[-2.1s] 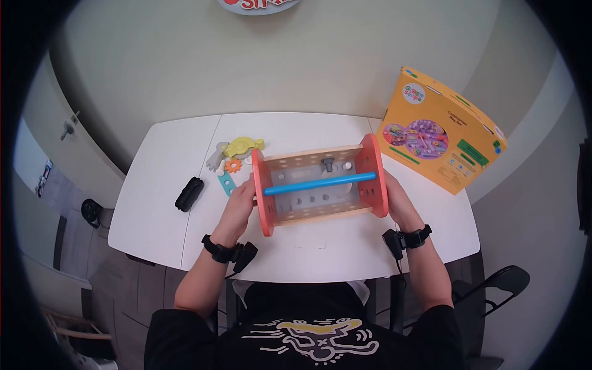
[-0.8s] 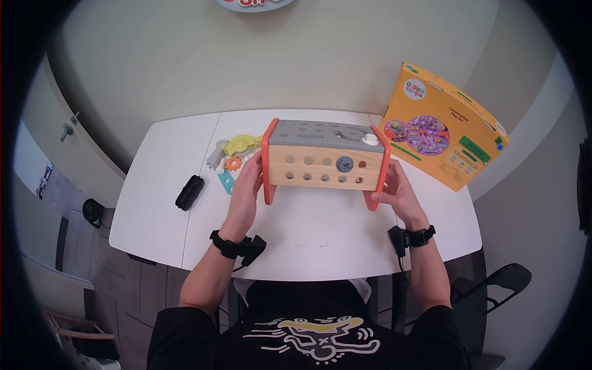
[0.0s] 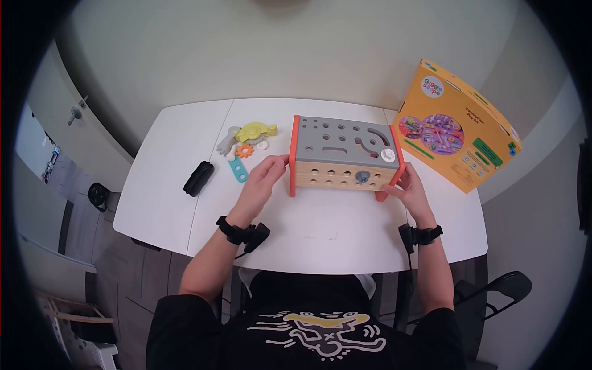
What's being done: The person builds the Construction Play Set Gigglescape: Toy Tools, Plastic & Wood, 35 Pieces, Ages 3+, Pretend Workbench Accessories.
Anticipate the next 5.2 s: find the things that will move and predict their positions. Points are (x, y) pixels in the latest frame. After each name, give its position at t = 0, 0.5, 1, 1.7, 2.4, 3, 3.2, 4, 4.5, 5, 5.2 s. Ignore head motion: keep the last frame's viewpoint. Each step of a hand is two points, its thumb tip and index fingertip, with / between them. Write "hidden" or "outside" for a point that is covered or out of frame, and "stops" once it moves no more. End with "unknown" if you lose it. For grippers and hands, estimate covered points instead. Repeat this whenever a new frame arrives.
orange toy gear: (244, 151) (244, 151) (244, 151) (239, 151) (220, 146) hidden hidden (242, 156) (243, 161) (257, 177) (282, 188)
white toy bolt: (230, 156) hidden hidden (225, 159) (210, 147) hidden hidden (220, 179) (229, 170) (254, 178) (283, 180)
left hand: (277, 160)/(289, 156) (238, 155)/(228, 153) (233, 157)/(226, 154) (228, 166)/(221, 160) (212, 152)/(209, 141) (233, 162)/(229, 155) (235, 178)/(229, 169) (226, 179)/(231, 168) (230, 173)/(237, 163) (259, 183)/(256, 169) (278, 195)/(277, 184)
right hand: (385, 187)/(391, 167) (358, 183)/(359, 174) (244, 180)/(245, 166) (244, 156)/(247, 153) (227, 156)/(227, 141) (241, 167)/(241, 154) (249, 168)/(250, 155) (252, 168)/(248, 149) (258, 171)/(251, 159) (266, 189)/(267, 177) (285, 199)/(291, 179)

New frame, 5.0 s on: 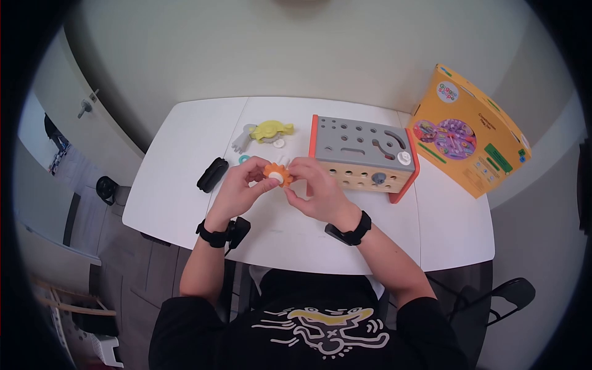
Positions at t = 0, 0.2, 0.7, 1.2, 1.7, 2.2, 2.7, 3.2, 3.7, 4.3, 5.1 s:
wooden toy toolbox workbench: (363, 157) (363, 157) (363, 156) (360, 157) (359, 158) (358, 158) (358, 159) (359, 168) (360, 169) (362, 169) (372, 170)
yellow and gray toy saw: (265, 131) (265, 131) (265, 131) (265, 131) (265, 131) (265, 131) (268, 129) (267, 120) (301, 113) (332, 127) (367, 133)
orange toy gear: (278, 175) (301, 187) (351, 192) (354, 188) (349, 182) (351, 180) (346, 179) (351, 190) (353, 192) (355, 192) (379, 191)
white toy bolt: (277, 176) (304, 179) (350, 181) (349, 180) (347, 187) (347, 185) (346, 186) (352, 196) (356, 198) (357, 198) (383, 196)
left hand: (278, 181)/(275, 167) (297, 194)/(296, 183) (347, 195)/(350, 163) (356, 201)/(364, 157) (350, 199)/(365, 164) (348, 193)/(362, 164) (254, 127)/(256, 112) (246, 130)/(250, 116) (302, 117)/(296, 94) (319, 129)/(319, 106) (281, 168)/(277, 158)
right hand: (285, 188)/(288, 175) (304, 198)/(310, 178) (350, 201)/(351, 187) (358, 196)/(356, 184) (352, 191)/(352, 178) (373, 174)/(372, 158) (368, 174)/(368, 158) (375, 181)/(371, 165) (376, 183)/(374, 167) (378, 183)/(374, 167) (407, 183)/(395, 164)

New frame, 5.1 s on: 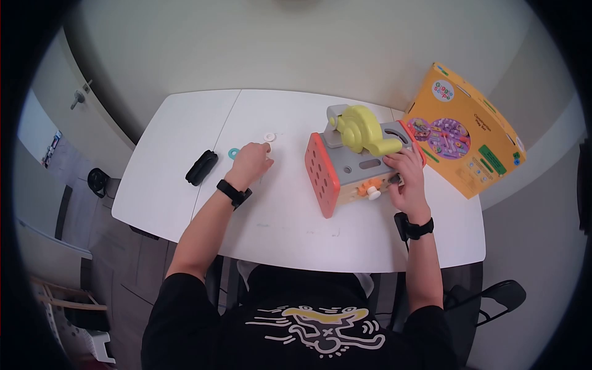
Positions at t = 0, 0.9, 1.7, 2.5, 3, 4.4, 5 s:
wooden toy toolbox workbench: (364, 166) (364, 167) (349, 160) (346, 167) stops
yellow and gray toy saw: (359, 129) (360, 128) (311, 90) (303, 112) stops
orange toy gear: (370, 188) (367, 189) (348, 140) (334, 138) stops
white toy bolt: (374, 193) (373, 194) (350, 134) (335, 131) stops
white toy bolt: hidden (303, 156) (293, 155) (297, 169) stops
white round toy nut: (269, 137) (269, 137) (269, 137) (271, 142) (272, 139) (326, 179) (312, 168)
left hand: (271, 162)/(267, 152) (302, 163)/(305, 154) (294, 154)/(293, 148) (274, 147)/(275, 138) (270, 144)/(271, 133) (287, 143)/(287, 132) (287, 167)/(289, 168)
right hand: (399, 181)/(387, 161) (372, 197)/(360, 167) (362, 167)/(332, 119) (347, 161)/(327, 122) (338, 168)/(331, 149) (329, 182)/(326, 175) (317, 171)/(314, 163)

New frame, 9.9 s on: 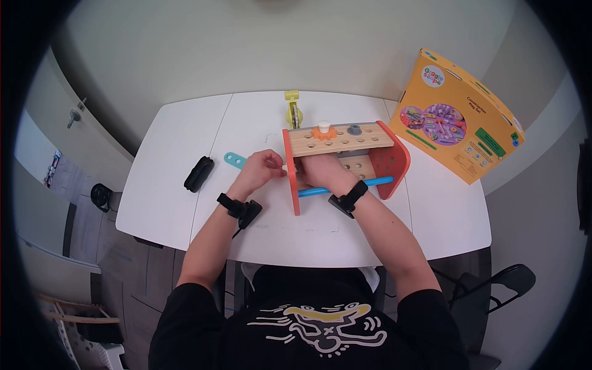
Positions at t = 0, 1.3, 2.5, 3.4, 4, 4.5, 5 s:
wooden toy toolbox workbench: (344, 163) (344, 163) (337, 159) (339, 150) stops
yellow and gray toy saw: (293, 110) (293, 110) (295, 106) (298, 85) (298, 106) stops
orange toy gear: (324, 133) (324, 133) (318, 129) (326, 157) (325, 172) stops
white toy bolt: (324, 126) (324, 126) (318, 122) (326, 162) (326, 179) stops
teal three-hole strip: (236, 160) (236, 160) (236, 160) (236, 160) (236, 160) (245, 163) (285, 143)
left hand: (283, 171)/(283, 166) (280, 172)/(282, 168) (276, 138)/(286, 145) (285, 172)/(285, 147) (278, 175)/(279, 159) (238, 170)/(245, 159) (274, 152)/(287, 135)
right hand: (300, 169)/(298, 161) (305, 176)/(303, 169) (400, 141)/(384, 143) (393, 168)/(391, 147) (386, 178)/(386, 160) (386, 172)/(385, 158) (386, 170)/(385, 156)

